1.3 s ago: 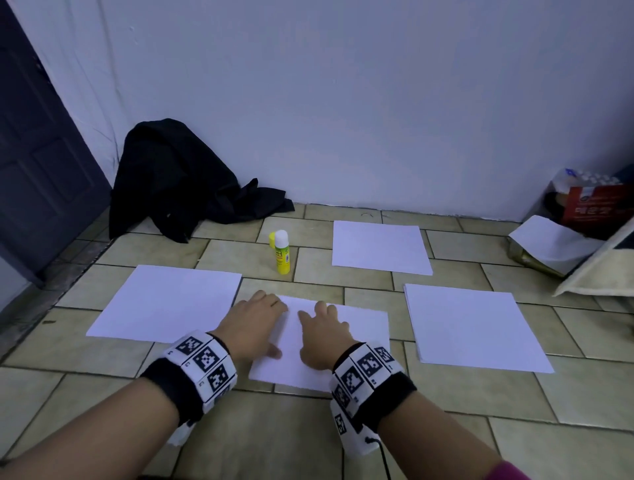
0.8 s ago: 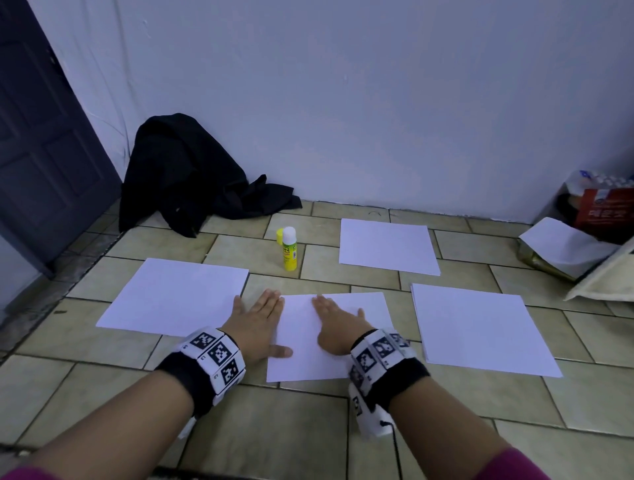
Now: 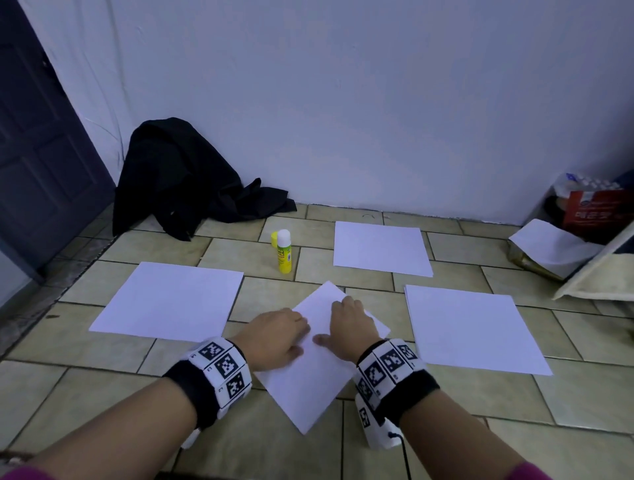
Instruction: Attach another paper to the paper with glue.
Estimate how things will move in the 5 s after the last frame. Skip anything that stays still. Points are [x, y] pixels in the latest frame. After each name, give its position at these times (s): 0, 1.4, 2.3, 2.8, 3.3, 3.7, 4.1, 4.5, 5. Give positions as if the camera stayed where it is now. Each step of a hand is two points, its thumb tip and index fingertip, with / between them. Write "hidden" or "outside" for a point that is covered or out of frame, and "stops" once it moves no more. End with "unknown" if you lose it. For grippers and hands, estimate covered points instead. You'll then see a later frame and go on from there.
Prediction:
white paper sheet: [317, 354] [323, 335] [325, 333] [319, 330] [376, 273] [392, 232] [382, 245] stops
left hand: [305, 343]/[308, 330] [285, 343]/[291, 314] [277, 356]/[277, 287] [265, 371]/[275, 286] stops
right hand: [315, 334]/[335, 309] [318, 351]/[325, 310] [359, 371]/[374, 289] [358, 343]/[361, 310] [420, 297]/[411, 278] [429, 248]/[422, 234] [419, 254]/[410, 245] [420, 256]/[409, 254] [400, 246]/[406, 242]

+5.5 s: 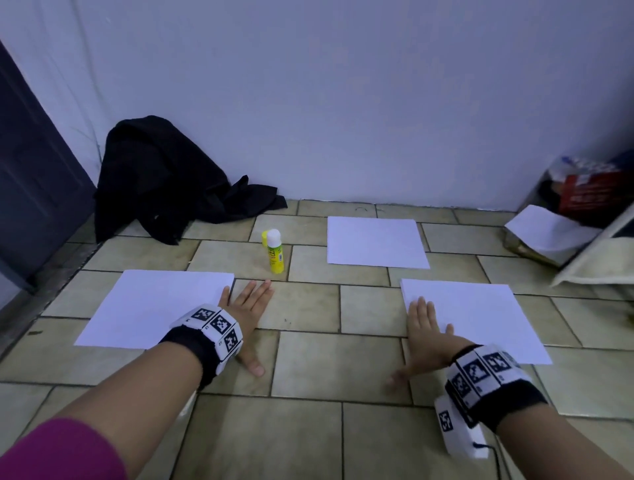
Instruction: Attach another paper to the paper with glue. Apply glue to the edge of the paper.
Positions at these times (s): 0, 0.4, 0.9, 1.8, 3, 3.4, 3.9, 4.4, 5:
white paper sheet: [158, 307] [158, 307] [161, 307] [299, 334] [303, 330] [309, 331] [310, 331] [310, 332] [327, 327]
yellow glue stick: [275, 251] [275, 251] [275, 251] [275, 251] [350, 263] [357, 261] [345, 264] [381, 302] [354, 259]
left hand: [257, 376]/[268, 287] [272, 369]/[269, 289] [198, 329]/[182, 293] [311, 342]/[316, 322] [315, 346]/[322, 308] [328, 343]/[321, 299] [327, 341]/[322, 292] [327, 336]/[326, 305] [324, 335]/[311, 298]
right hand: [384, 384]/[416, 303] [390, 394]/[416, 304] [390, 392]/[416, 303] [388, 321]/[410, 291] [342, 264]/[350, 238] [350, 266]/[359, 251] [346, 269]/[344, 255] [377, 305]/[374, 284] [349, 260]/[357, 245]

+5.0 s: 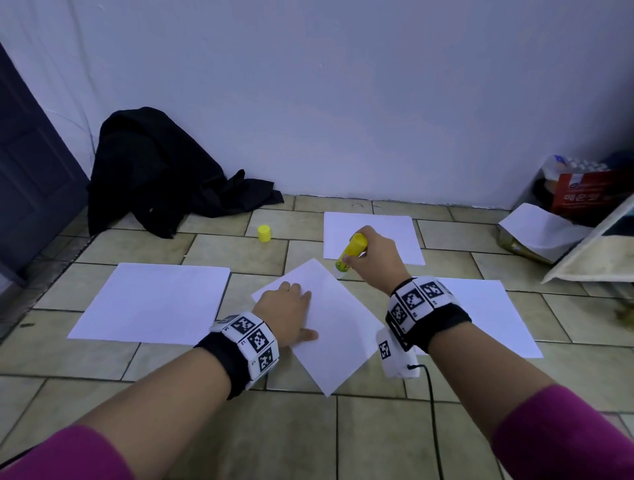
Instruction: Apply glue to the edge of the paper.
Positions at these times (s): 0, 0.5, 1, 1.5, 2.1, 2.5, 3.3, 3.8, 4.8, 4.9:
white paper sheet: [322, 322] [322, 321] [322, 321] [309, 317] [308, 326] [308, 324] [313, 331] [312, 330] [322, 318] [321, 315]
yellow glue stick: [350, 254] [330, 262] [382, 302] [378, 266] [340, 258] [373, 288] [338, 254] [327, 271] [408, 252] [387, 251]
left hand: [319, 330]/[307, 292] [318, 331]/[306, 293] [313, 318]/[305, 296] [306, 321]/[330, 307] [315, 328]/[324, 302] [306, 320]/[326, 303] [306, 336]/[299, 306] [304, 335]/[298, 303] [286, 321]/[290, 291] [287, 325]/[283, 290]
right hand: [345, 256]/[353, 241] [329, 262]/[330, 250] [378, 305]/[376, 290] [372, 263]/[379, 256] [339, 257]/[347, 247] [368, 289]/[374, 275] [334, 252]/[344, 242] [324, 274]/[329, 258] [411, 250]/[406, 252] [386, 246]/[379, 249]

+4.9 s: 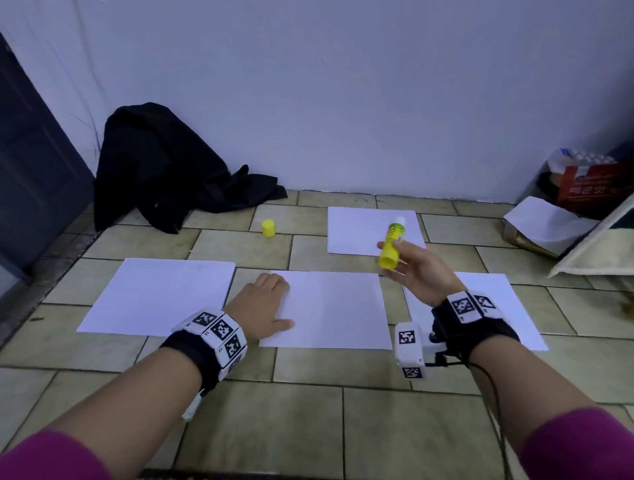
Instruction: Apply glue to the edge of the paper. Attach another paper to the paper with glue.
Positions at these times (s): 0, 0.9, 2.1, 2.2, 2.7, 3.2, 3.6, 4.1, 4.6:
white paper sheet: [326, 309] [297, 318] stops
white paper sheet: [485, 291] [485, 291] [485, 291] [466, 308] [470, 306] [399, 296] [360, 303] [356, 306] [353, 305]
yellow glue stick: [392, 243] [280, 234] stops
left hand: [293, 318]/[288, 284] [280, 328]/[286, 283] [286, 335]/[282, 282] [287, 336]/[283, 282] [283, 334]/[284, 282] [301, 342]/[293, 283] [307, 346]/[292, 284] stops
right hand: [391, 239]/[384, 243] [279, 239]/[283, 226] [425, 345]/[446, 289] [424, 342]/[445, 289] [442, 310]/[454, 292] [369, 286]/[381, 270] [317, 304]/[334, 290] [311, 304]/[330, 295] [308, 304]/[328, 294]

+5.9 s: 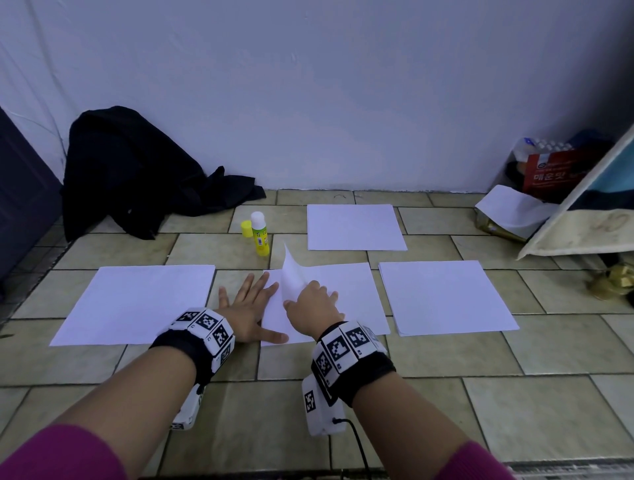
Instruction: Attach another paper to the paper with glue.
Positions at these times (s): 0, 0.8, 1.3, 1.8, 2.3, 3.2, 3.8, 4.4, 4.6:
left hand: [292, 341]/[274, 282] [288, 339]/[273, 282] [286, 340]/[274, 284] [285, 341]/[273, 284] [286, 340]/[272, 284] [277, 348]/[262, 273] [264, 322]/[260, 278] stops
right hand: [289, 299]/[310, 292] [287, 300]/[310, 292] [286, 299]/[309, 293] [286, 303]/[308, 294] [285, 301]/[308, 291] [279, 319]/[294, 288] [275, 311]/[294, 294] [260, 333]/[297, 288] [269, 334]/[298, 285]

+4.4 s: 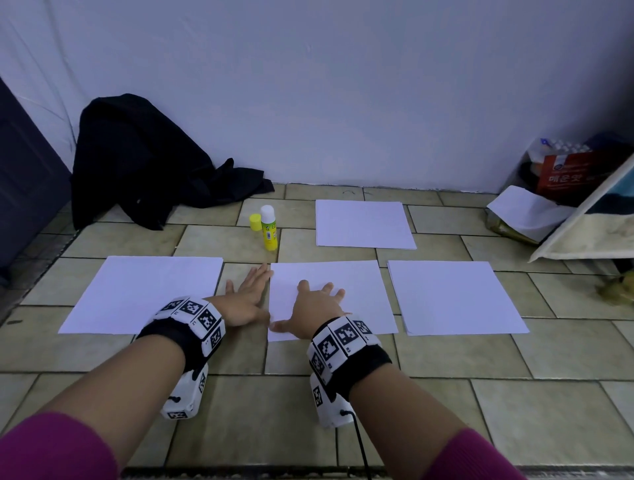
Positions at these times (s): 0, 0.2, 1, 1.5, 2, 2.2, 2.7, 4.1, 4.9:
white paper sheet: [329, 299] [329, 299] [329, 299] [329, 298] [328, 299] [329, 299] [327, 299] [307, 335] [305, 338]
left hand: [273, 318]/[272, 271] [270, 314]/[272, 271] [274, 332]/[268, 269] [274, 333]/[268, 270] [282, 314]/[272, 270] [286, 330]/[276, 270] [283, 330]/[278, 273] [282, 338]/[268, 279] [271, 318]/[283, 302]
right hand: [267, 327]/[304, 284] [276, 328]/[306, 281] [296, 319]/[303, 289] [290, 315]/[304, 287] [302, 320]/[305, 290] [302, 325]/[306, 288] [307, 306]/[311, 266] [258, 336]/[270, 283] [303, 316]/[307, 297]

